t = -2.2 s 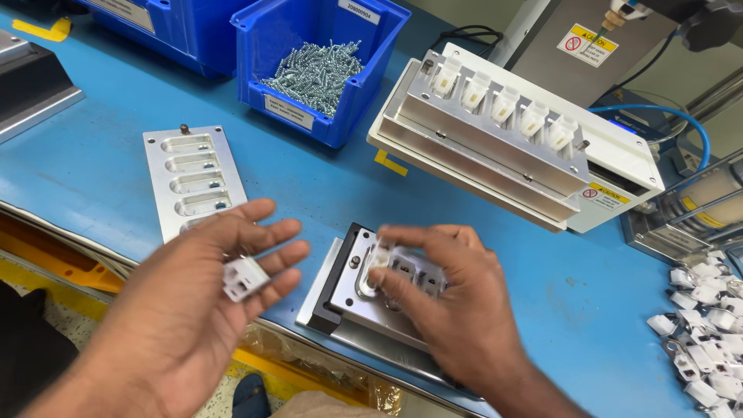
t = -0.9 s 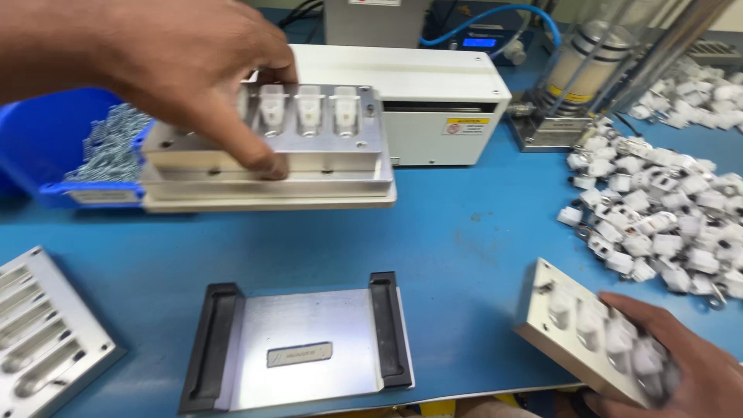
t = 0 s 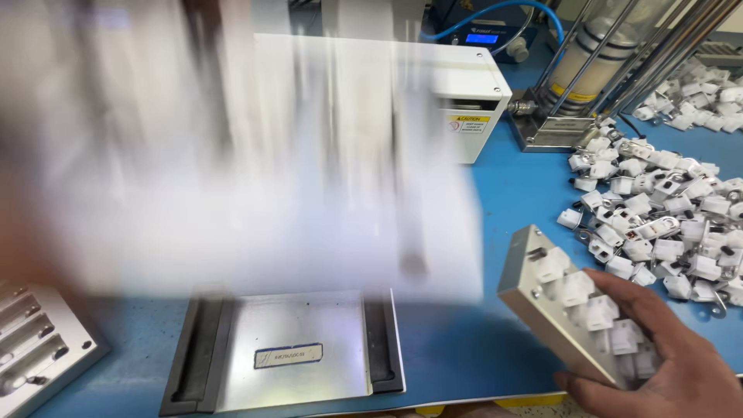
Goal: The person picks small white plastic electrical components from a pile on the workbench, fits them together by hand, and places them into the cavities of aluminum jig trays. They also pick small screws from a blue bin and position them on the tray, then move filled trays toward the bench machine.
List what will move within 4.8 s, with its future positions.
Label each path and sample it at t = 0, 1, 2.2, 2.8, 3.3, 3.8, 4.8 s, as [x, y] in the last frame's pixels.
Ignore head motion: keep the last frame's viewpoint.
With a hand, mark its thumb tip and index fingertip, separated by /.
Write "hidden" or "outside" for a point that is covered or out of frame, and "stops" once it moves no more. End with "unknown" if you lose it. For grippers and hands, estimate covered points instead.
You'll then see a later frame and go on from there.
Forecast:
aluminum jig tray: [580, 319] [275, 93] [266, 137] stops
aluminum jig tray: [267, 197] [323, 329] [273, 343] stops
aluminum jig tray: [35, 348] [35, 348] [35, 348] [35, 348] [42, 288] [321, 286] [437, 323]
white plastic component: hidden hidden outside outside outside outside [343, 307]
left hand: [254, 246]/[235, 150] [313, 389]/[287, 296] outside outside outside outside [359, 330]/[335, 291]
right hand: [565, 373]/[591, 282] [316, 157]/[306, 38] outside [450, 79]/[418, 102] [42, 339]/[94, 266] [351, 314]/[338, 246] [449, 376]/[401, 276]

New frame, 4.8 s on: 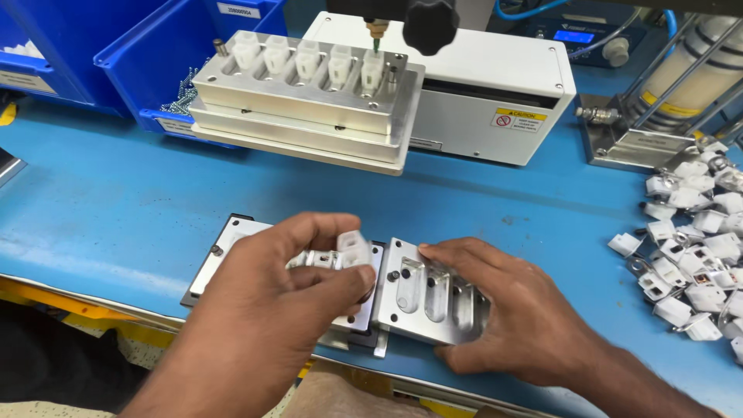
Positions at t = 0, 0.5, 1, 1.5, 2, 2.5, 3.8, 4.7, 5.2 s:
white plastic component: [354, 252] [406, 283] [415, 281] stops
white plastic component: [625, 244] [625, 244] [602, 229] [472, 296] [439, 291] hidden hidden [438, 291] [438, 291]
white plastic component: hidden hidden hidden [619, 226] [619, 226] [616, 227] hidden [464, 299] [464, 299]
white plastic component: hidden hidden hidden hidden hidden hidden [590, 293] [494, 301] [490, 305]
left hand: [367, 279]/[356, 244] [398, 311]/[396, 266] [443, 303]/[424, 251] [435, 310]/[435, 300] [420, 339]/[402, 320] [478, 314]/[472, 315] [554, 301]/[544, 310] [528, 405]/[513, 404] [538, 388]/[528, 389]
right hand: [453, 355]/[427, 250] [551, 322]/[574, 261] [586, 242]/[583, 218] [497, 314]/[481, 306] [442, 317]/[449, 283] [610, 238]/[600, 218] [586, 295]/[597, 252] [500, 324]/[507, 303] [548, 262]/[563, 236]

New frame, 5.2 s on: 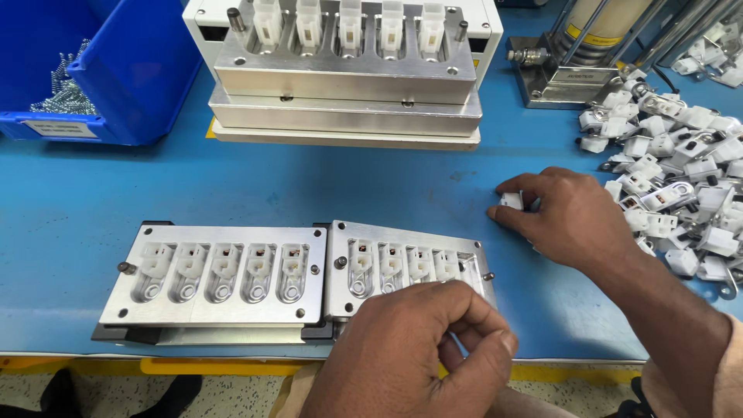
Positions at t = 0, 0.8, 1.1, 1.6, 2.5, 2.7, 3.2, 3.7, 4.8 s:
aluminum jig tray: [348, 56] [348, 56] [348, 56] [348, 56] [211, 48] [210, 42] hidden hidden [218, 286]
aluminum jig tray: [409, 271] [409, 271] [409, 271] [473, 250] [629, 158] [612, 167] [366, 4] [160, 28] [192, 46]
white plastic component: [511, 202] [493, 271] [470, 270] hidden hidden hidden hidden hidden hidden
left hand: [497, 345]/[489, 347] [487, 334]/[486, 335] [497, 338]/[489, 343] [373, 137]/[337, 107] [239, 105]/outside [237, 161]/[231, 84] [180, 270]/[213, 265] [61, 313]/[124, 321] [225, 355]/[139, 236]
right hand: [500, 214]/[511, 185] [500, 302]/[505, 267] [476, 305]/[478, 239] [490, 304]/[490, 218] [607, 258]/[651, 148] [594, 268]/[630, 157] [409, 142]/outside [196, 100]/outside unknown

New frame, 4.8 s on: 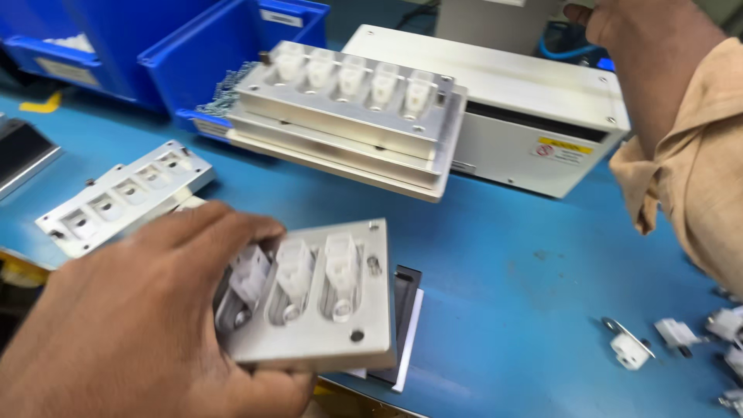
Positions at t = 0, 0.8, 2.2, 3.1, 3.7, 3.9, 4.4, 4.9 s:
aluminum jig tray: [296, 296] [294, 314] hidden hidden hidden hidden hidden hidden
aluminum jig tray: [186, 229] [186, 229] [186, 223] [344, 296] [296, 292] stops
aluminum jig tray: [125, 197] [125, 197] [124, 172] [96, 238] [539, 384] [523, 369] [495, 354] [495, 354]
left hand: [291, 364]/[249, 234] [242, 351]/[225, 247] [133, 167]/[157, 184] [138, 279]/[183, 214] [471, 406]/[529, 316] [417, 397]/[442, 278] [395, 393]/[401, 277] outside/[568, 334]

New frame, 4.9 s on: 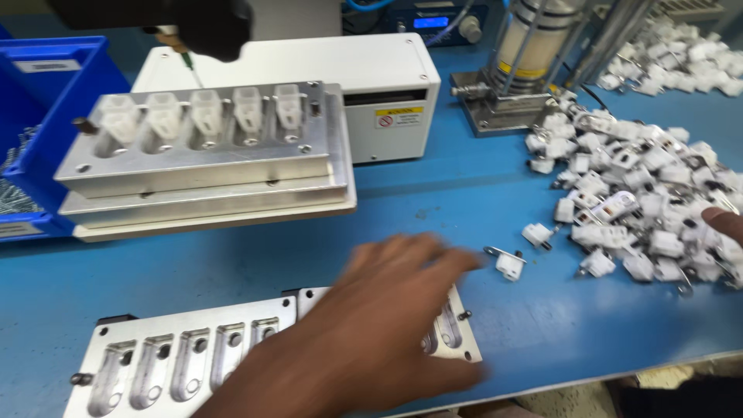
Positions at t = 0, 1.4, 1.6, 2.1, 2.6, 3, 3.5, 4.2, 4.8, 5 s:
handful of white plastic components: hidden [694, 218] [510, 222] [467, 243] [424, 281] [378, 317] [422, 347] [336, 322] [363, 328] [314, 319]
white plastic component: hidden hidden hidden [492, 186] [478, 294] [452, 303] [452, 305] [452, 310] [452, 310] hidden
white plastic component: hidden hidden hidden hidden hidden [390, 285] [451, 287] [431, 308] hidden hidden
white plastic component: hidden hidden hidden hidden hidden hidden hidden hidden [447, 267] [415, 300]
left hand: [462, 383]/[462, 271] [557, 196]/[556, 216] [481, 167]/[525, 177] [424, 184]/[459, 199] [405, 208]/[438, 235] [356, 260]/[390, 277] [411, 280]/[430, 308] [326, 278]/[346, 279] [349, 269]/[362, 272] [302, 266]/[323, 283]
right hand: [665, 217]/[680, 225] [677, 183]/[685, 175] [523, 209]/[518, 184] [493, 191]/[495, 164] [484, 305]/[485, 276] [454, 315]/[460, 285] [460, 303]/[444, 262] [438, 334]/[435, 289] [451, 283]/[449, 250] [430, 320]/[425, 282]

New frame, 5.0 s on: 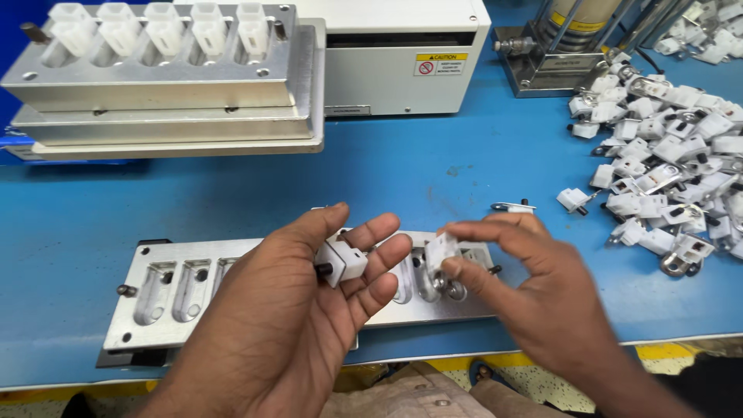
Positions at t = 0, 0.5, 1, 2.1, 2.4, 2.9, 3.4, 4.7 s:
aluminum jig tray: [153, 60] [153, 60] [153, 60] [153, 60] [167, 59] [161, 28] hidden [138, 354]
aluminum jig tray: [418, 279] [418, 279] [418, 279] [418, 279] [410, 270] [419, 264] [413, 266] [210, 43]
handful of white plastic components: [341, 261] [408, 295] [308, 297] hidden hidden hidden hidden hidden
left hand: [335, 207]/[351, 229] [437, 272]/[418, 254] [327, 239]/[315, 224] unknown
right hand: [454, 274]/[452, 237] [447, 275]/[429, 230] [434, 254]/[424, 239] [378, 285]/[374, 247] [401, 309]/[415, 220] [418, 309]/[418, 219] [420, 311]/[414, 221] [254, 110]/outside

